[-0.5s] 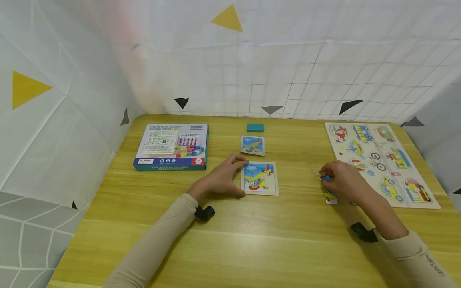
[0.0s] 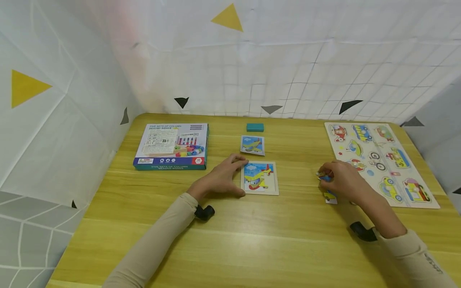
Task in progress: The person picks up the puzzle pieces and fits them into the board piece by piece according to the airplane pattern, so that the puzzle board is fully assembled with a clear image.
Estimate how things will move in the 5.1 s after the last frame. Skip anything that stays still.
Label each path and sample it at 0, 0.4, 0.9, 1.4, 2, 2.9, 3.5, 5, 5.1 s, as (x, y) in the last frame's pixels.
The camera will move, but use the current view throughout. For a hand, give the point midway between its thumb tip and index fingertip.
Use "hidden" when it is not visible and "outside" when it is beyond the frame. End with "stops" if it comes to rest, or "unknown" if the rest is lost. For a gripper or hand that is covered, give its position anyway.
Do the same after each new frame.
mostly blue jigsaw piece: (325, 178) (321, 176) (311, 175) (300, 174) (283, 176) (271, 176) stops
right hand: (325, 178) (321, 176) (312, 176) (301, 175) (284, 178) (272, 179) stops

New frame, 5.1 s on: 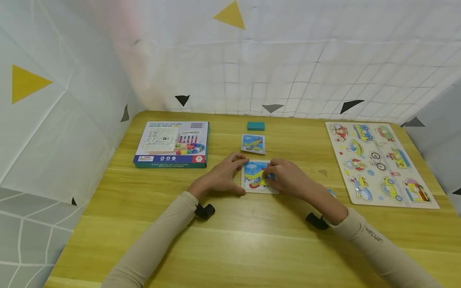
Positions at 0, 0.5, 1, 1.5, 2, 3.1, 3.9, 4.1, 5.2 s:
yellow, blue and white jigsaw piece: (332, 193) (332, 193) (332, 193) (332, 193) (328, 195) (329, 197) (329, 195) (329, 194) (307, 189)
right hand: (270, 180) (274, 179) (306, 178) (318, 181) (323, 194) (328, 198) (329, 197) (328, 195) (306, 190)

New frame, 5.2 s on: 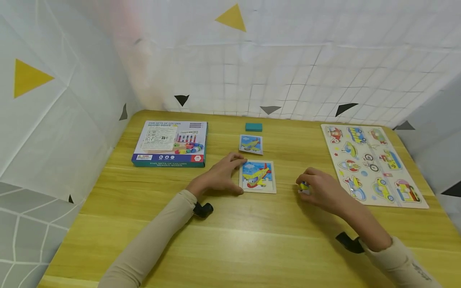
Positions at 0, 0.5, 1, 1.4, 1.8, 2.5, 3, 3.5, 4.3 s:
yellow, blue and white jigsaw piece: (305, 187) (295, 186) (285, 186) (278, 185) (272, 184) (268, 184) stops
right hand: (303, 190) (294, 189) (285, 189) (278, 189) (273, 187) (268, 187) stops

